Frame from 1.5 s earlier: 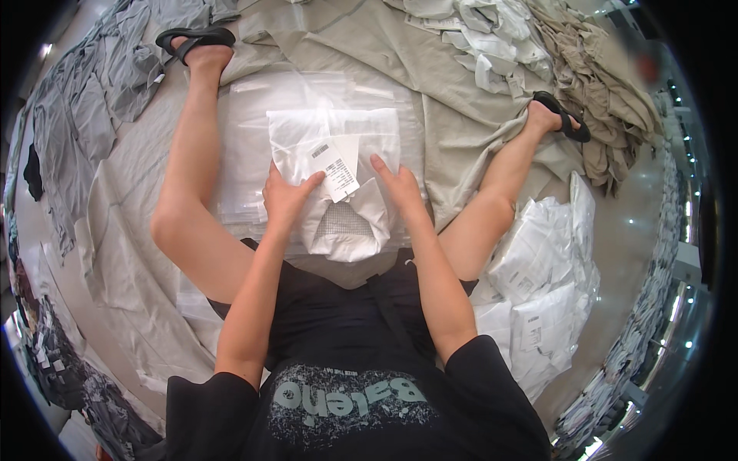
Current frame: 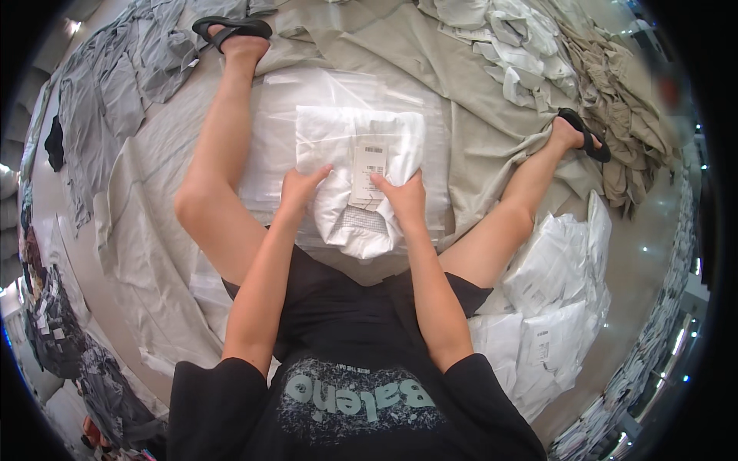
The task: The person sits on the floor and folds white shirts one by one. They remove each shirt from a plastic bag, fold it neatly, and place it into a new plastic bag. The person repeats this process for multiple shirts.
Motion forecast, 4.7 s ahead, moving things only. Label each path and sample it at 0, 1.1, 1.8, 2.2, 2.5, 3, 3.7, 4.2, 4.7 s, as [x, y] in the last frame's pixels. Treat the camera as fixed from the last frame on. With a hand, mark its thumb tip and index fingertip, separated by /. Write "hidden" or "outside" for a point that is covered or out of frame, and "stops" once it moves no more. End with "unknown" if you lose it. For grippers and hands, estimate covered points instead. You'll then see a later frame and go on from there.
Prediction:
white collared shirt: [359, 179] [394, 161] [402, 144] [462, 160] [520, 199] [527, 209] [421, 249] [429, 212] [418, 219]
clear plastic bag: [288, 144] [288, 144] [288, 144] [288, 144] [288, 144] [288, 144] [288, 144] [338, 163] [354, 209]
left hand: [331, 171]/[316, 167] [399, 264]/[400, 245] [405, 241]/[408, 233] [302, 201]/[307, 198] [318, 211]/[321, 199] [353, 209]/[355, 205] [374, 160]/[376, 153] [358, 133]/[352, 130] [361, 161]/[350, 175]
right hand: [374, 176]/[407, 164] [400, 158]/[401, 149] [416, 138]/[419, 133] [475, 150]/[488, 126] [509, 213]/[519, 188] [514, 229]/[529, 194] [469, 228]/[422, 203] [439, 214]/[407, 199] [422, 214]/[391, 201]

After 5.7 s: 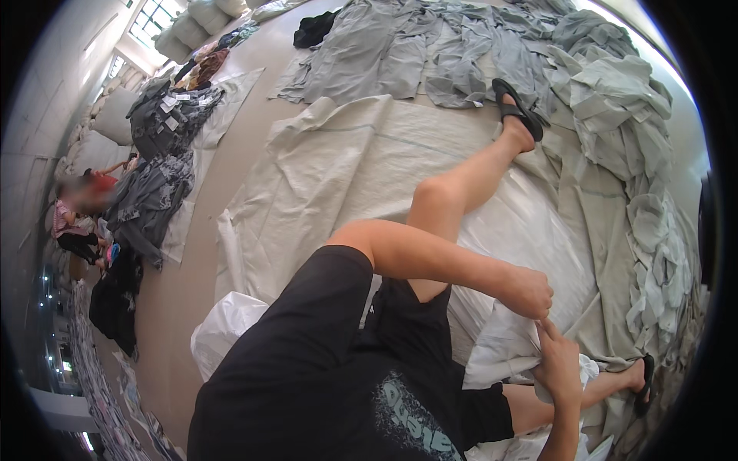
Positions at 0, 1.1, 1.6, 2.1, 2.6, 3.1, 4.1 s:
white collared shirt: [513, 352] [509, 361] [502, 364] [513, 350] [512, 341] [508, 346] [522, 329]
clear plastic bag: [507, 323] [505, 329] [499, 332] [504, 304] [496, 292] [471, 298] [547, 277]
left hand: [530, 313]/[529, 306] [527, 334]/[523, 326] [521, 337]/[517, 331] [519, 277]/[524, 271] [504, 266]/[518, 271] [526, 302]/[530, 301] [528, 254]/[537, 257]
right hand: [539, 358]/[540, 322] [537, 371]/[533, 341] [533, 372]/[527, 344] [529, 372]/[539, 337] [535, 365]/[540, 334] [524, 370]/[527, 340] [529, 355]/[536, 324]

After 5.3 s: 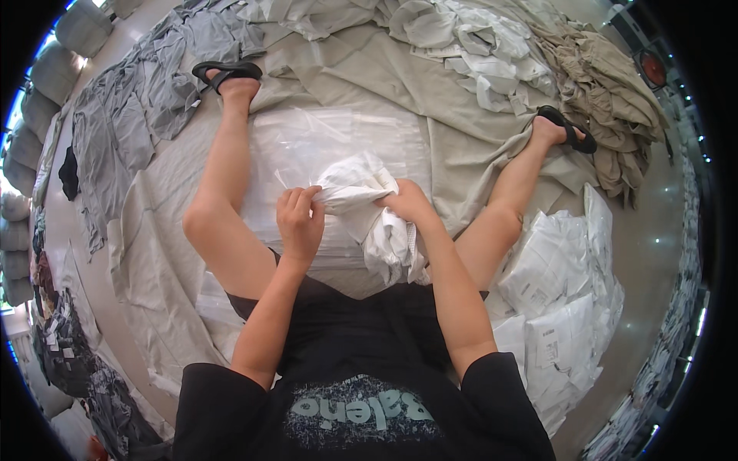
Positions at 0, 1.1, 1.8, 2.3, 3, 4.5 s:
white collared shirt: [371, 213] [346, 196] [368, 200] [371, 167] [373, 154] [354, 160]
clear plastic bag: [346, 184] [330, 148] [362, 134] [369, 144] [373, 154] [357, 158]
left hand: [312, 199]/[318, 187] [315, 174]/[314, 167] [323, 198]/[318, 193] [352, 240]/[349, 232] [364, 219]/[357, 215] [365, 231]/[361, 226]
right hand: [376, 201]/[376, 191] [356, 187]/[363, 179] [381, 188]/[369, 183] [376, 164]/[406, 148] [390, 187]/[396, 159] [354, 156]/[370, 125]

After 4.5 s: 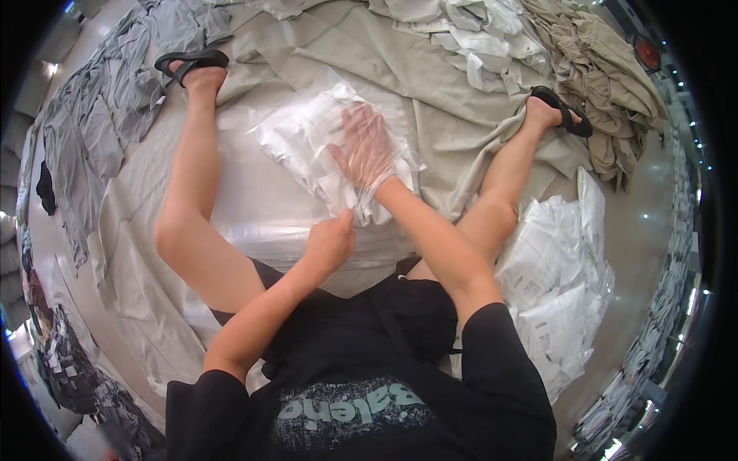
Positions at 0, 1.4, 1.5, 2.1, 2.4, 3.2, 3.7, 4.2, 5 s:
white collared shirt: [332, 150] [324, 101] [316, 80] [311, 144] [334, 156] [333, 150] [322, 150] [333, 167] [337, 172]
clear plastic bag: [334, 148] [327, 99] [316, 80] [308, 140] [326, 148] [330, 142] [325, 143] [341, 173] [340, 176]
left hand: [347, 227]/[343, 221] [240, 105]/[238, 104] [213, 71]/[213, 73] [254, 137]/[238, 95] [328, 136]/[327, 126] [323, 112]/[322, 111] [264, 116]/[262, 117] [290, 264]/[290, 256] [307, 146]/[312, 148]
right hand: [332, 146]/[348, 111] [418, 99]/[423, 95] [423, 62]/[428, 60] [404, 123]/[405, 118] [408, 126]/[403, 119] [420, 104]/[418, 104] [426, 103]/[424, 103] [424, 175]/[414, 166] [371, 153]/[390, 132]

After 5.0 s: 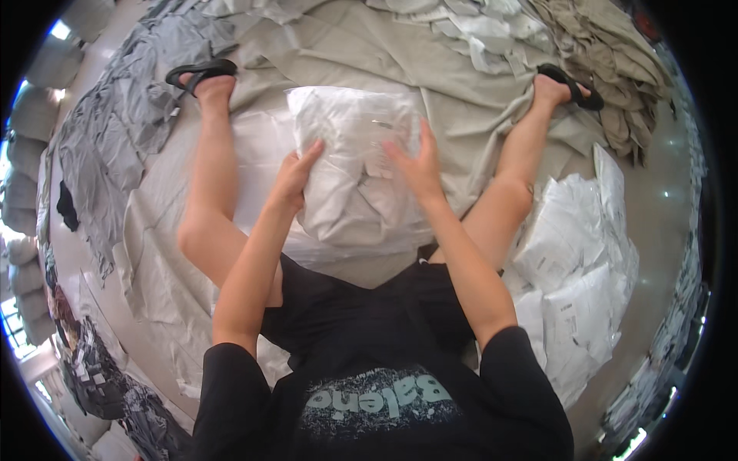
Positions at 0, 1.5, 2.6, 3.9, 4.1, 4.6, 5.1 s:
white collared shirt: hidden outside [391, 71] [281, 163] [281, 159] [277, 137] [281, 138]
left hand: [321, 143]/[327, 145] [352, 150]/[356, 126] [391, 126]/[399, 120] [261, 253]/[246, 231] [254, 250]/[249, 235] [194, 216]/[197, 214] [219, 188]/[213, 194]
right hand: [384, 144]/[401, 122] [435, 10]/[443, 3] [347, 209]/[351, 203] [338, 221]/[323, 202] [348, 200]/[332, 187] [326, 127]/[328, 129] [344, 152]/[359, 139]

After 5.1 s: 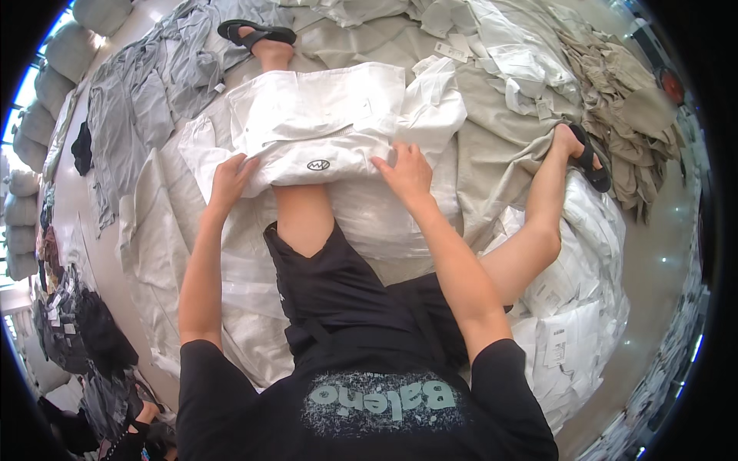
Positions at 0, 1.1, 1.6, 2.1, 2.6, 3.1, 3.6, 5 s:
white collared shirt: [323, 129] [394, 104] [396, 115] [387, 106] [387, 139] [398, 112] [443, 124] [431, 130]
left hand: [254, 158]/[245, 164] outside [290, 158]/[296, 148] [260, 138]/[262, 134] [238, 107]/[239, 131] [324, 45]/[319, 55] [403, 183]/[419, 159] [399, 114]/[400, 91]
right hand: [381, 154]/[396, 146] [540, 4]/[538, 3] [478, 189]/[477, 160] [518, 186]/[508, 171] [395, 108]/[387, 87] [364, 89]/[369, 77] [505, 131]/[508, 129] [445, 118]/[453, 100]

